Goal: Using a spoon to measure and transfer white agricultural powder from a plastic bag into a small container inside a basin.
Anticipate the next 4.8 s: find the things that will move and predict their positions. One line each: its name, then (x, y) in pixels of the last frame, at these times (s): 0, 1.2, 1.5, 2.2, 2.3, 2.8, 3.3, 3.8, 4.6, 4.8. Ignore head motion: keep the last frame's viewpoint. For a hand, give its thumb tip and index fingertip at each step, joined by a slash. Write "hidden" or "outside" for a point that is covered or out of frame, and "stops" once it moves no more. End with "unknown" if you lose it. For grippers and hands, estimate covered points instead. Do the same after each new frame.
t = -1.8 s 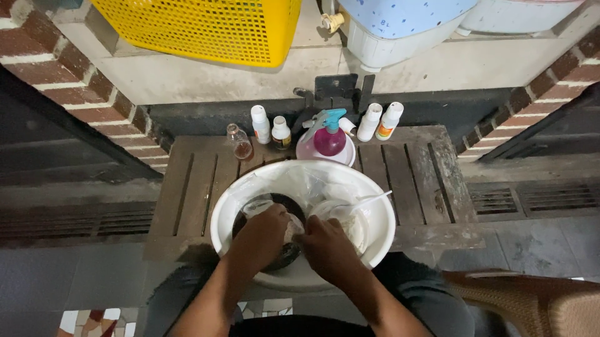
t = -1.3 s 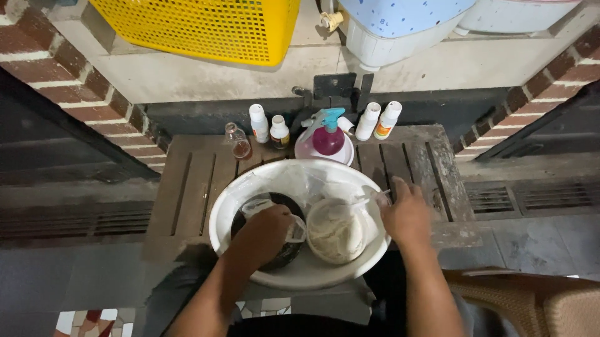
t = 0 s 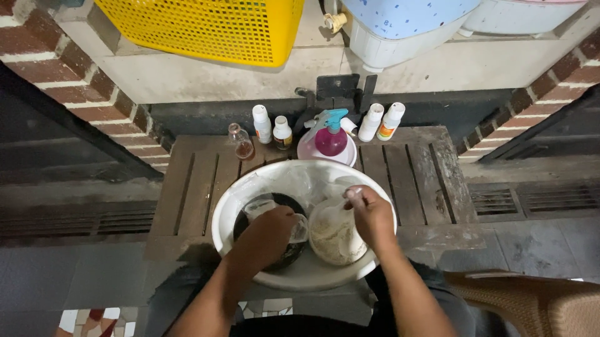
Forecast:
white plastic spoon: (350, 206) (353, 204) (352, 205) (355, 203) (353, 203) (324, 220) (341, 205) (333, 209) stops
right hand: (350, 190)/(344, 192) (357, 191)/(348, 195) (355, 192)/(348, 196) (373, 190)/(365, 189) (371, 189)/(363, 192) (328, 216)/(321, 213) (341, 200)/(336, 204) (333, 206)/(329, 204) (333, 208)/(326, 207) (333, 208)/(331, 207)

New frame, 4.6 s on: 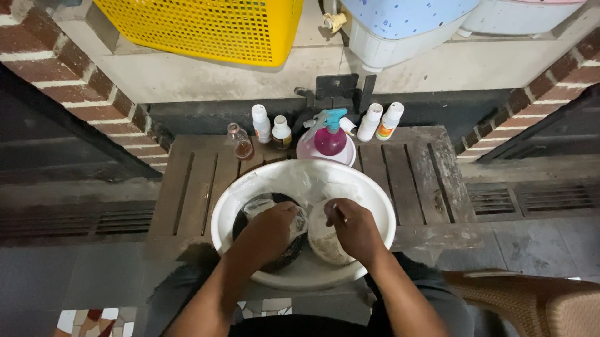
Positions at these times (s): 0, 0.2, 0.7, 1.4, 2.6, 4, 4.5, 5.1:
white plastic spoon: (330, 212) (332, 210) (330, 213) (346, 205) stops
right hand: (333, 208)/(326, 207) (333, 207)/(331, 206) (333, 209)/(327, 206) (348, 197)/(343, 201) (351, 194)/(345, 196) (371, 187)/(362, 189) (373, 189)/(363, 190) (357, 193)/(355, 196)

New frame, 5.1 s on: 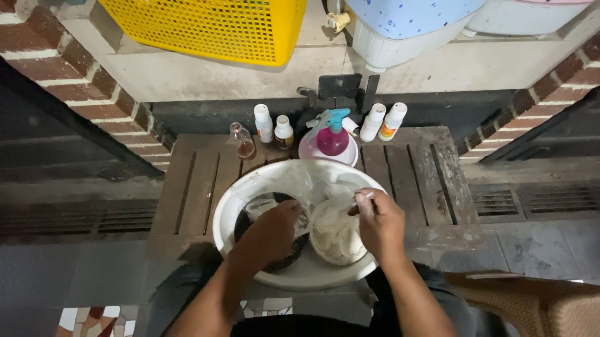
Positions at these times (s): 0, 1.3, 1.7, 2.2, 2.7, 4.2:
white plastic spoon: (352, 205) (338, 208) (345, 205) (353, 201) stops
right hand: (359, 194)/(357, 197) (340, 204)/(335, 202) (348, 195)/(341, 200) (356, 195)/(349, 197) (356, 194)/(351, 194) (373, 190)/(366, 190)

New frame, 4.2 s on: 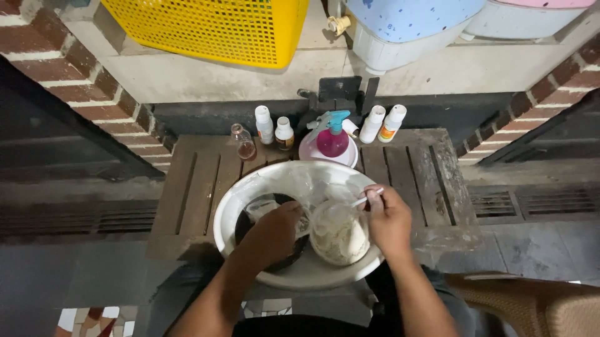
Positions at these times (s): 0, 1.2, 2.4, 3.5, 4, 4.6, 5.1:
white plastic spoon: (356, 203) (355, 201) (347, 205) (344, 206) (344, 205) (354, 201) (355, 198)
right hand: (372, 190)/(366, 191) (363, 192)/(357, 193) (355, 194)/(349, 194) (344, 201)/(337, 205) (346, 199)/(338, 204) (359, 193)/(354, 196) (363, 189)/(359, 193)

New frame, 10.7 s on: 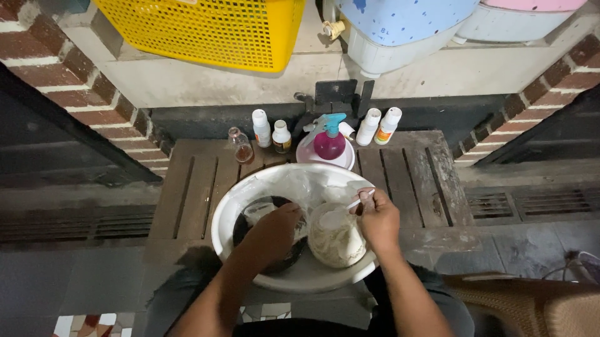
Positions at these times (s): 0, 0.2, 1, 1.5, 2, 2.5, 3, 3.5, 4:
right hand: (366, 194)/(358, 195) (376, 193)/(366, 193) (359, 195)/(356, 195) (342, 202)/(337, 208) (351, 197)/(347, 197) (345, 200)/(338, 203) (356, 196)/(353, 194) (361, 194)/(358, 192) (362, 193)/(356, 192)

